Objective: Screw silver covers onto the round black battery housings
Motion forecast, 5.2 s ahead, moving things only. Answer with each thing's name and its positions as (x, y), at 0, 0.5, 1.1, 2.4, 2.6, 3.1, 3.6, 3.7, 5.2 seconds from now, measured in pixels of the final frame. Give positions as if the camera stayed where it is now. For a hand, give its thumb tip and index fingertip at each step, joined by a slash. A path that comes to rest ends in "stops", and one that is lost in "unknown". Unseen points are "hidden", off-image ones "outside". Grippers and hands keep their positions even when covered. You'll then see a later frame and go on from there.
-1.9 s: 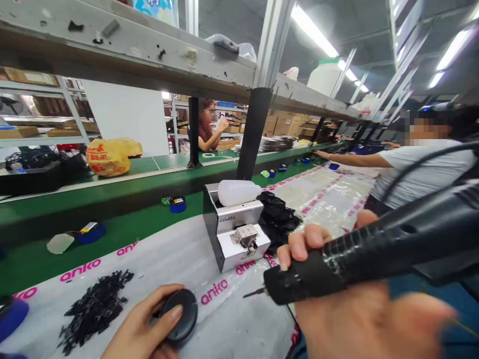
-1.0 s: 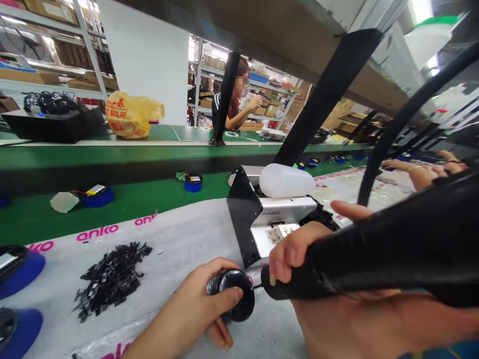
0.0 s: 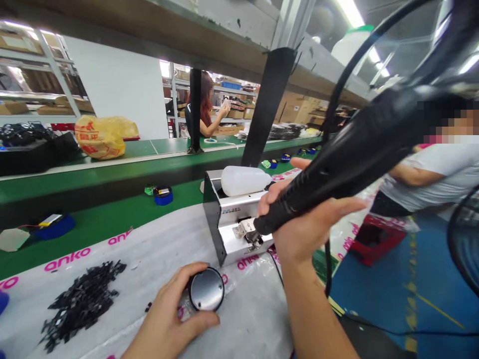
black electric screwdriver: (344, 165) (272, 221) (236, 203) (229, 210) (225, 231) (224, 250) (238, 260) (238, 256) (232, 230)
round black and blue housing with cover: (206, 290) (205, 300) (203, 302) (205, 311) (205, 311) (199, 318) (199, 318) (199, 313) hidden
left hand: (216, 305)/(211, 272) (220, 331)/(218, 273) (221, 326)/(221, 280) (219, 350)/(219, 293) (218, 352)/(220, 289) (202, 298)/(205, 291) (201, 297)/(210, 281) (204, 308)/(211, 274) unknown

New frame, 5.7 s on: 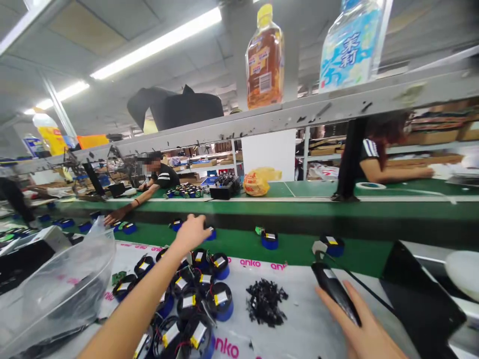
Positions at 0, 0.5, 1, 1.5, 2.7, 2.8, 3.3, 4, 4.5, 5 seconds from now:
black electric screwdriver: (337, 294) (337, 301) (337, 308) (358, 326) stops
round black and blue housing with cover: (207, 231) (182, 237) stops
round black and blue battery housing: (177, 225) (184, 217) (191, 208) (310, 349) outside outside outside outside outside outside

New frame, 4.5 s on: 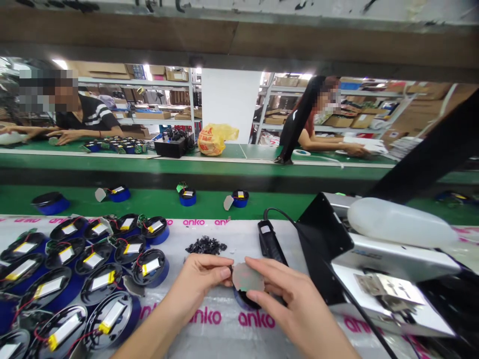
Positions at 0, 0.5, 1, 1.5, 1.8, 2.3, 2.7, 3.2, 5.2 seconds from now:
left hand: (235, 269)/(234, 262) (239, 275)/(238, 257) (263, 329)/(249, 250) (247, 299)/(248, 269) (254, 274)/(250, 270) (255, 281)/(251, 276) (237, 277)/(246, 270) (245, 267)/(248, 271) unknown
right hand: (251, 285)/(239, 260) (254, 287)/(240, 267) (256, 280)/(249, 256) (258, 304)/(248, 276) (264, 308)/(250, 278) (257, 297)/(237, 272) (254, 299)/(236, 287) (253, 299)/(234, 291) (450, 280)/(453, 264)

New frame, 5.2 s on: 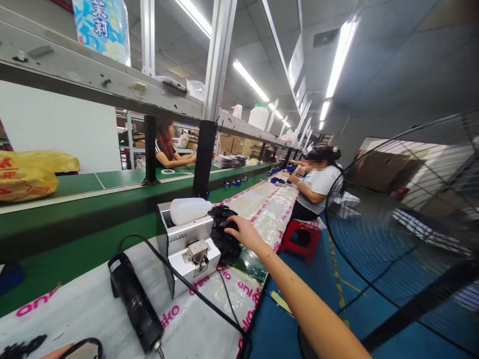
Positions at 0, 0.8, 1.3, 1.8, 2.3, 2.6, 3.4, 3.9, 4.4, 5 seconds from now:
black electric screwdriver: (137, 303) (137, 303) (137, 303) (137, 303) (137, 303) (137, 303) (137, 303) (137, 303) (137, 303) (133, 292)
round glossy black cover: (228, 227) outside outside outside (104, 352) outside outside outside outside outside
right hand: (225, 228)/(225, 220) outside/(137, 356) outside outside/(131, 346) outside/(95, 349) outside/(102, 343) outside/(94, 350) outside outside (130, 330)/(116, 303)

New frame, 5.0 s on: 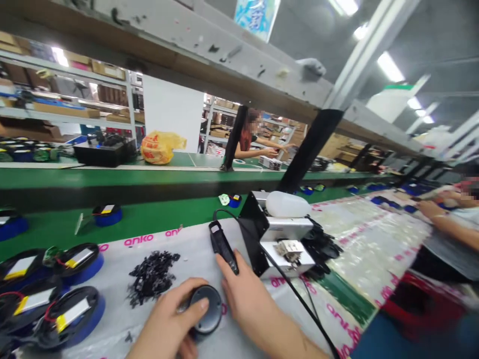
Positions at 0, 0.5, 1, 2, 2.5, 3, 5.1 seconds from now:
black electric screwdriver: (226, 254) (455, 313) (360, 209) (294, 277) (329, 261) (355, 213) (350, 221)
round black and blue battery housing: (202, 309) (220, 320) (220, 321) (222, 323) (224, 319) hidden (237, 329)
round glossy black cover: (206, 309) (222, 320) (223, 321) (225, 323) (227, 319) hidden (240, 329)
left hand: (216, 296)/(210, 289) (231, 305)/(221, 295) unknown
right hand: (230, 283)/(218, 257) outside/(396, 261) (371, 222)/(331, 209) (304, 294)/(261, 258) (312, 319)/(260, 256) (370, 221)/(339, 210) (376, 228)/(325, 214)

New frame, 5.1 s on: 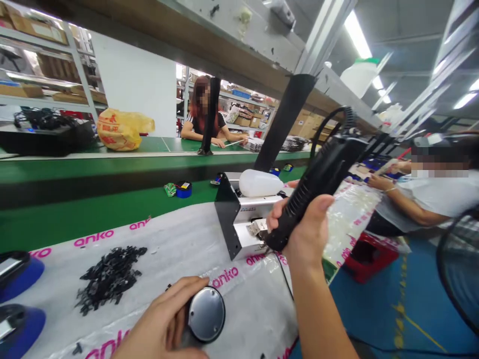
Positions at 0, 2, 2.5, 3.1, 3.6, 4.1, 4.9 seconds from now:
black electric screwdriver: (314, 191) hidden hidden (171, 250) (192, 238) stops
round black and blue battery housing: (204, 313) outside hidden hidden hidden hidden hidden
round glossy black cover: (207, 313) outside hidden hidden hidden hidden hidden
round black and blue battery housing: hidden hidden outside outside (175, 296) (177, 298) (184, 294)
left hand: (211, 356)/(212, 286) outside outside outside (185, 284)/(180, 253) (150, 248)/(144, 250) (152, 269)/(156, 267)

